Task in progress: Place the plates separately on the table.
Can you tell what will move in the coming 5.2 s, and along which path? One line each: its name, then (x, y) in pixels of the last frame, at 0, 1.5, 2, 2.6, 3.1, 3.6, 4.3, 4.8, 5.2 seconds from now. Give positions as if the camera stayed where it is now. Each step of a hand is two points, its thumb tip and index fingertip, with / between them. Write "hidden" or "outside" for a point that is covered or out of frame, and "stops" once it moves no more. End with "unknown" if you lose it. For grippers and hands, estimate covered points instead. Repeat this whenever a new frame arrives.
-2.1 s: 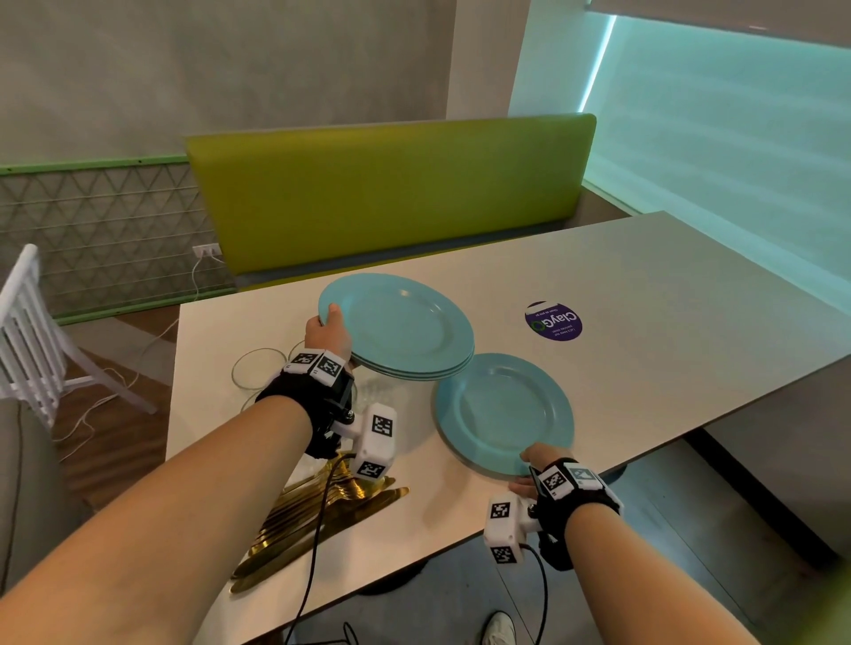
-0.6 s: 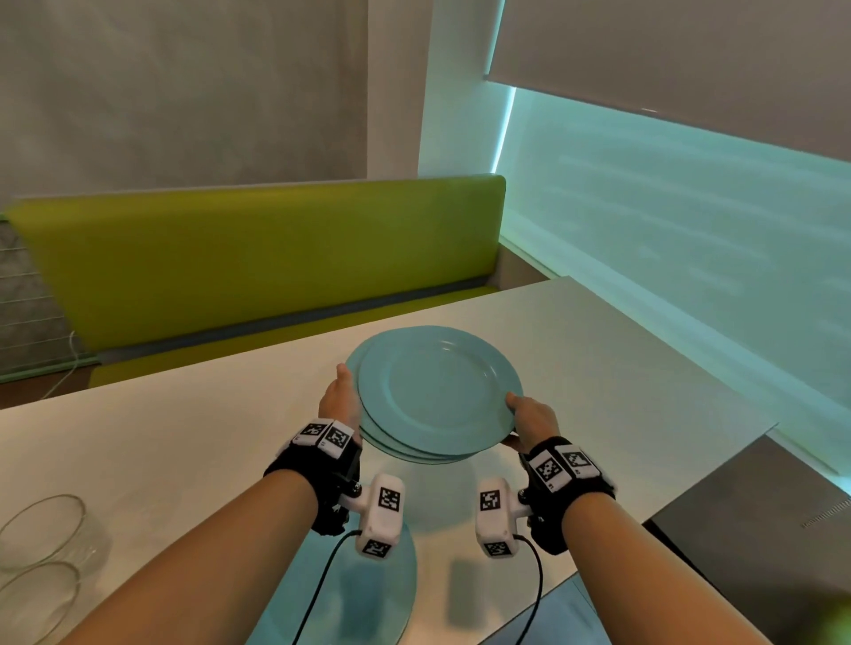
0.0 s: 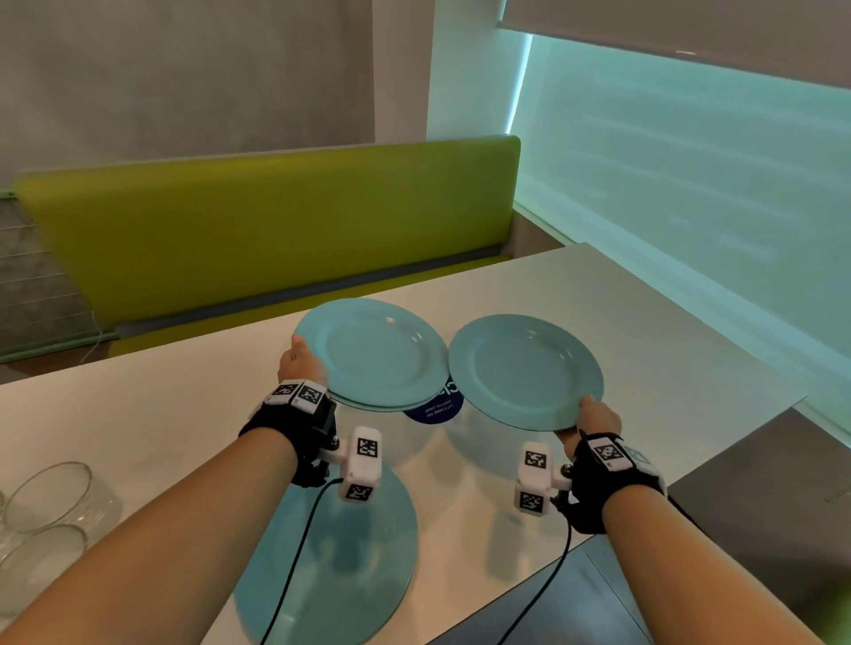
light blue plate: (525, 371) hidden (544, 441) (547, 435) stops
light blue plate: (372, 351) (404, 354) (405, 358) (420, 353) (424, 357) (418, 360) (409, 369) (407, 375) (417, 379)
light blue plate: (372, 359) (403, 362) (404, 367) (420, 361) (418, 364) (290, 362) (252, 378) (265, 377) (263, 376)
left hand: (291, 336)/(298, 351) (323, 337)/(329, 355) (329, 338)/(336, 356) (337, 330)/(350, 350) (334, 341)/(353, 353) (243, 374)/(251, 376) (200, 399)/(208, 414) (252, 386)/(242, 401) (254, 396)/(240, 407)

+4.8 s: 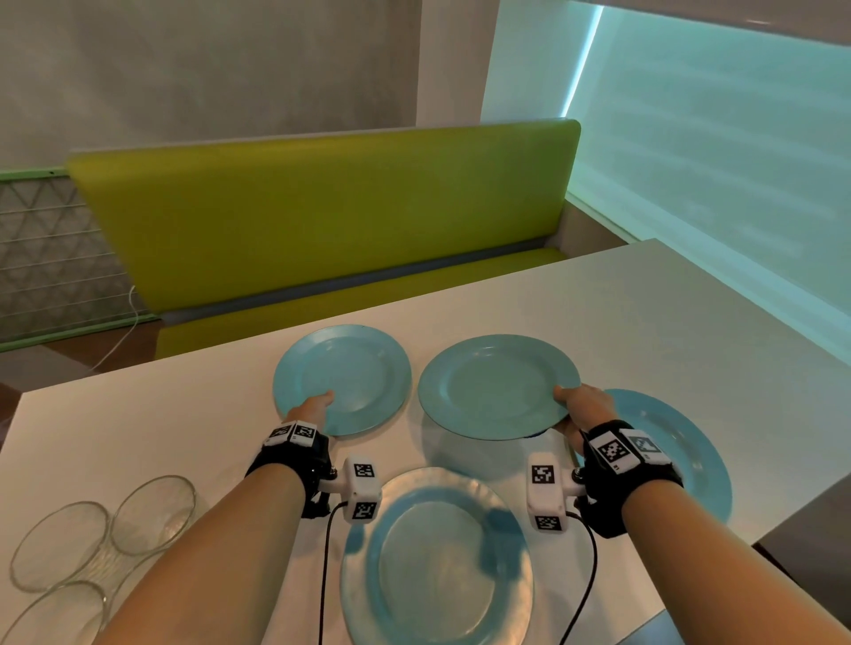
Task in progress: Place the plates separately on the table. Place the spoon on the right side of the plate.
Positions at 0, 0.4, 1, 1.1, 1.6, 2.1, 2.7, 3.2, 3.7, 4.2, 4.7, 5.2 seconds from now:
light blue plate: (499, 386) (509, 389) (556, 359) (552, 350) (531, 335) (527, 326) stops
left hand: (333, 391)/(318, 405) (337, 403)/(318, 413) (339, 371)/(304, 382) (348, 355)/(309, 368) (377, 357)/(361, 366) (380, 358)/(367, 362) (389, 356)/(375, 363) (389, 357)/(373, 365) (383, 368)/(370, 372) (361, 506)/(358, 520) outside outside
right hand: (553, 396)/(553, 389) (562, 399)/(560, 393) (594, 377)/(595, 376) (585, 369)/(586, 367) (560, 354)/(559, 357) (552, 344)/(555, 350) (554, 344)/(559, 353) (553, 344)/(557, 353) (562, 366)/(562, 373) (510, 498)/(511, 486) (402, 635)/outside outside

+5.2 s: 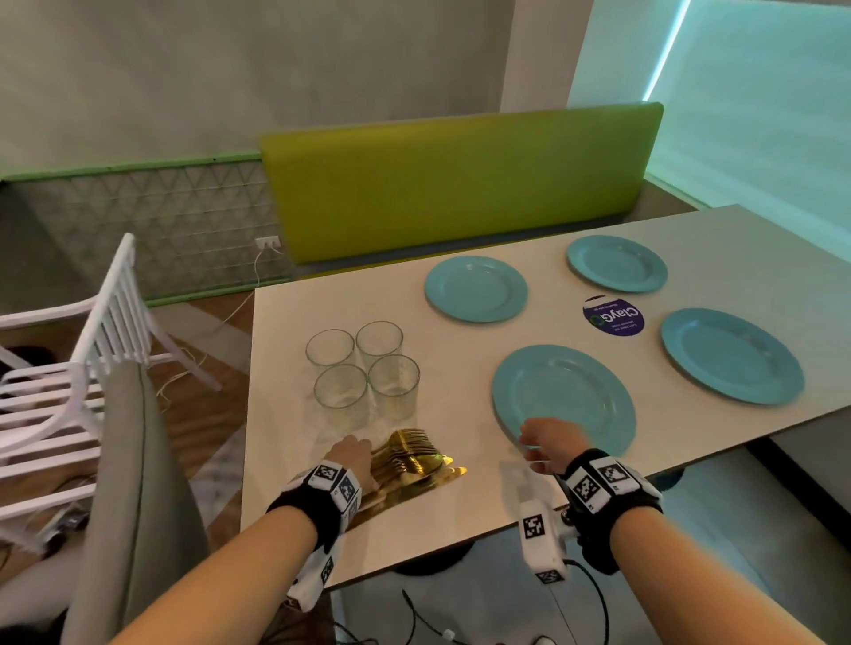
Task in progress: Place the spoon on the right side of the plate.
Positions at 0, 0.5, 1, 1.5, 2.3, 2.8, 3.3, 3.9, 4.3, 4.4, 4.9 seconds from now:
bunch of gold cutlery: (392, 457) (392, 460) (423, 417) (542, 393) (555, 338) (551, 345) (555, 339) (590, 331) (659, 327) (673, 325) (678, 302)
gold spoon: hidden hidden hidden hidden (639, 380) (624, 381) (621, 381) (644, 397) stops
left hand: (383, 481)/(367, 450) (387, 464)/(373, 464) (409, 431)/(404, 432) (544, 406)/(550, 409) (568, 340)/(567, 344) (563, 345)/(560, 349) (567, 340)/(563, 344) (600, 336)/(602, 336) (668, 333)/(676, 329) (683, 332)/(691, 327) (693, 304)/(694, 301)
right hand: (525, 431)/(525, 433) (529, 438)/(527, 440) (527, 432)/(522, 435) (550, 385)/(542, 395) (636, 379)/(632, 386) (625, 383)/(625, 389) (623, 383)/(623, 388) (631, 341)/(633, 354) (670, 320)/(670, 324) (684, 319)/(685, 321) (770, 317)/(765, 326)

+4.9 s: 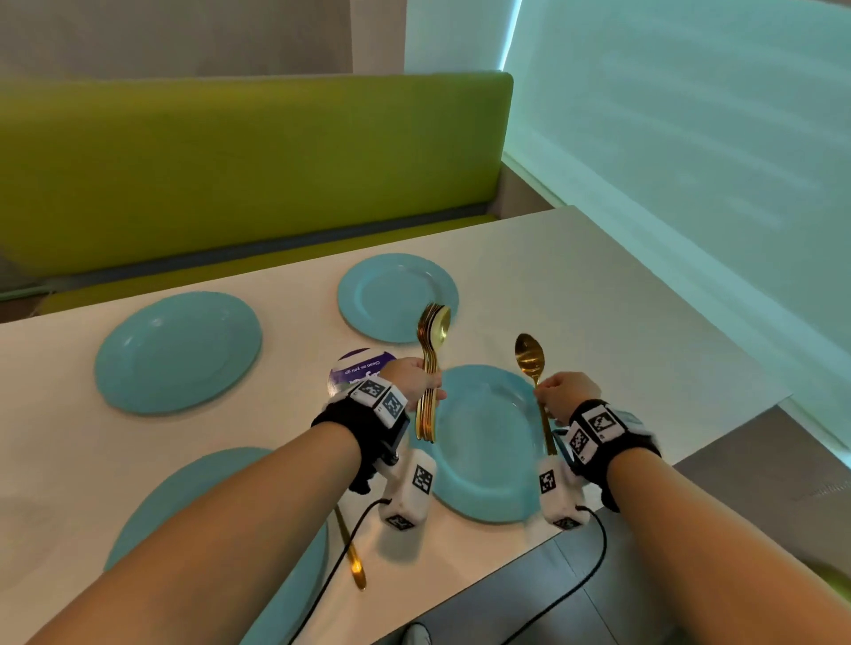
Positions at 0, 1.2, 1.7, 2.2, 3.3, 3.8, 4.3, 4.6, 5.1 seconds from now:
bunch of gold cutlery: (429, 371) (414, 373) (416, 377) (413, 392) (277, 443) (318, 348) (285, 291) (298, 285) (308, 285)
gold spoon: hidden hidden hidden hidden (301, 436) (328, 355) (446, 273) (459, 278) (449, 273)
left hand: (438, 379)/(441, 375) (422, 380)/(424, 377) (424, 384)/(426, 381) (423, 401)/(423, 398) (295, 467)/(290, 471) (329, 371)/(326, 371) (296, 297)/(302, 298) (308, 289)/(314, 291) (320, 286)/(324, 288)
right hand: (536, 389)/(535, 396) (565, 407)/(562, 414) (565, 402)/(557, 407) (463, 390)/(466, 397) (303, 438)/(309, 427) (331, 362)/(334, 362) (452, 274)/(458, 283) (466, 289)/(476, 297) (464, 286)/(463, 288)

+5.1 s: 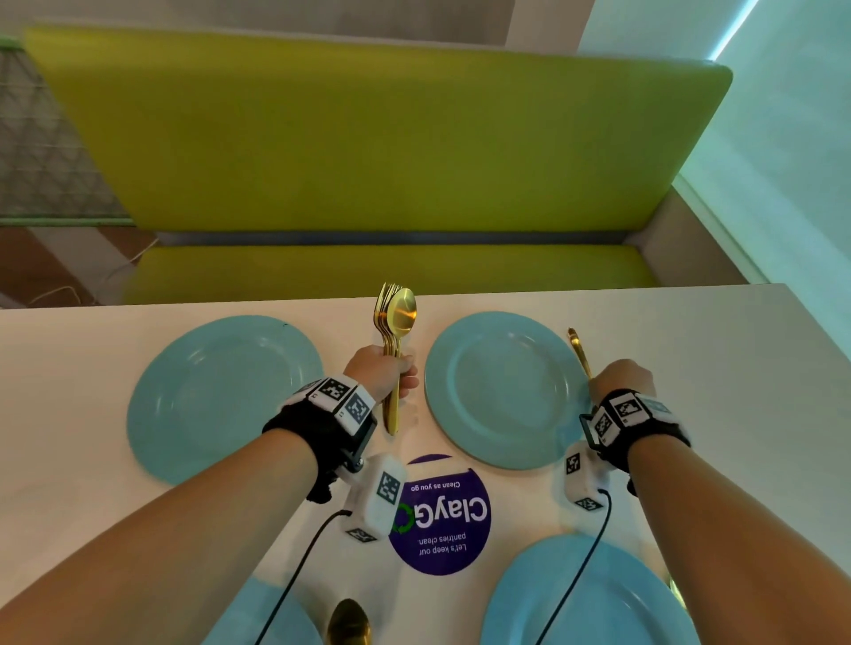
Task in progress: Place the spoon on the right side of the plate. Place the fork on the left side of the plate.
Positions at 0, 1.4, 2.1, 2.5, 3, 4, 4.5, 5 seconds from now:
bunch of gold cutlery: (392, 355) (353, 419) (154, 524) (161, 412) (201, 387) (205, 385) (213, 390) (245, 398)
gold spoon: hidden (391, 423) (199, 572) (330, 428) (336, 395) (328, 386) stops
gold fork: hidden hidden hidden hidden hidden hidden (251, 380) (284, 408)
left hand: (408, 357)/(412, 365) (375, 445)/(369, 431) (198, 528)/(183, 560) (158, 418)/(187, 415) (206, 394)/(216, 387) (216, 393)/(214, 391) (234, 403)/(228, 395) (264, 420)/(263, 402)
right hand: (601, 392)/(602, 400) (418, 412)/(412, 400) (225, 557)/(226, 544) (331, 430)/(339, 427) (334, 402)/(348, 397) (344, 383)/(348, 395) (319, 366)/(321, 370) (274, 405)/(274, 399)

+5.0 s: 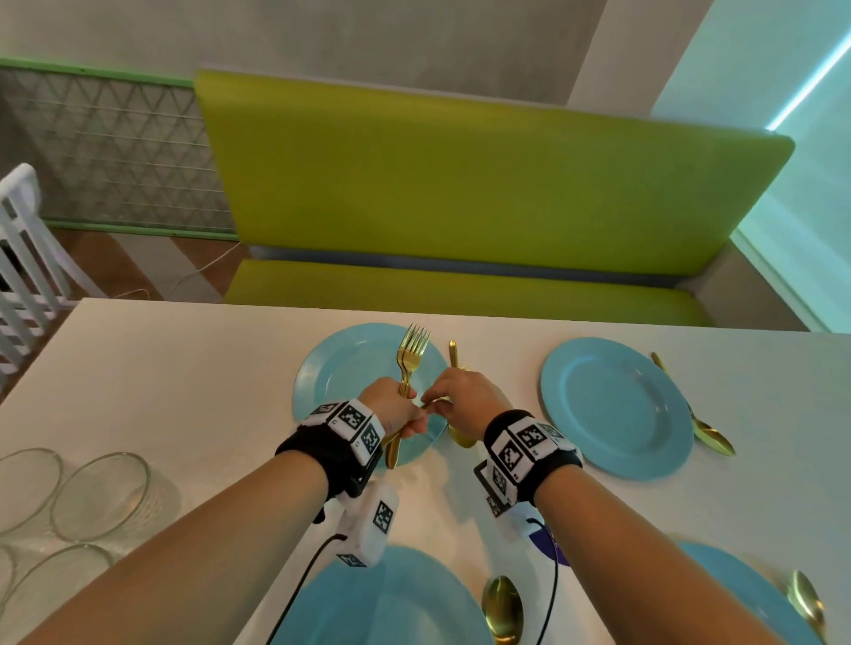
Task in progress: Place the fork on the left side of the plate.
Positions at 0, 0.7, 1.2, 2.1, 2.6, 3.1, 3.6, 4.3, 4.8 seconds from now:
bunch of gold cutlery: (403, 392) (392, 377) (399, 381) (411, 397) (290, 515) (134, 521) (142, 383) (183, 354) (192, 356)
gold fork: (425, 406) (516, 396) (525, 392) (532, 389) (527, 400) stops
gold fork: hidden hidden hidden hidden hidden (214, 564) (279, 428) (278, 402) (290, 391)
left hand: (420, 413)/(416, 397) (401, 373)/(408, 377) (406, 376)/(414, 384) (412, 400)/(424, 406) (313, 549)/(304, 553) (180, 514)/(151, 551) (147, 383)/(163, 385) (186, 354)/(197, 352) (197, 360)/(201, 358)
right hand: (429, 400)/(421, 396) (525, 402)/(527, 409) (528, 403)/(544, 406) (521, 393)/(535, 407) (337, 531)/(337, 509) (232, 563)/(238, 550) (291, 423)/(295, 442) (280, 403)/(291, 410) (288, 391)/(308, 396)

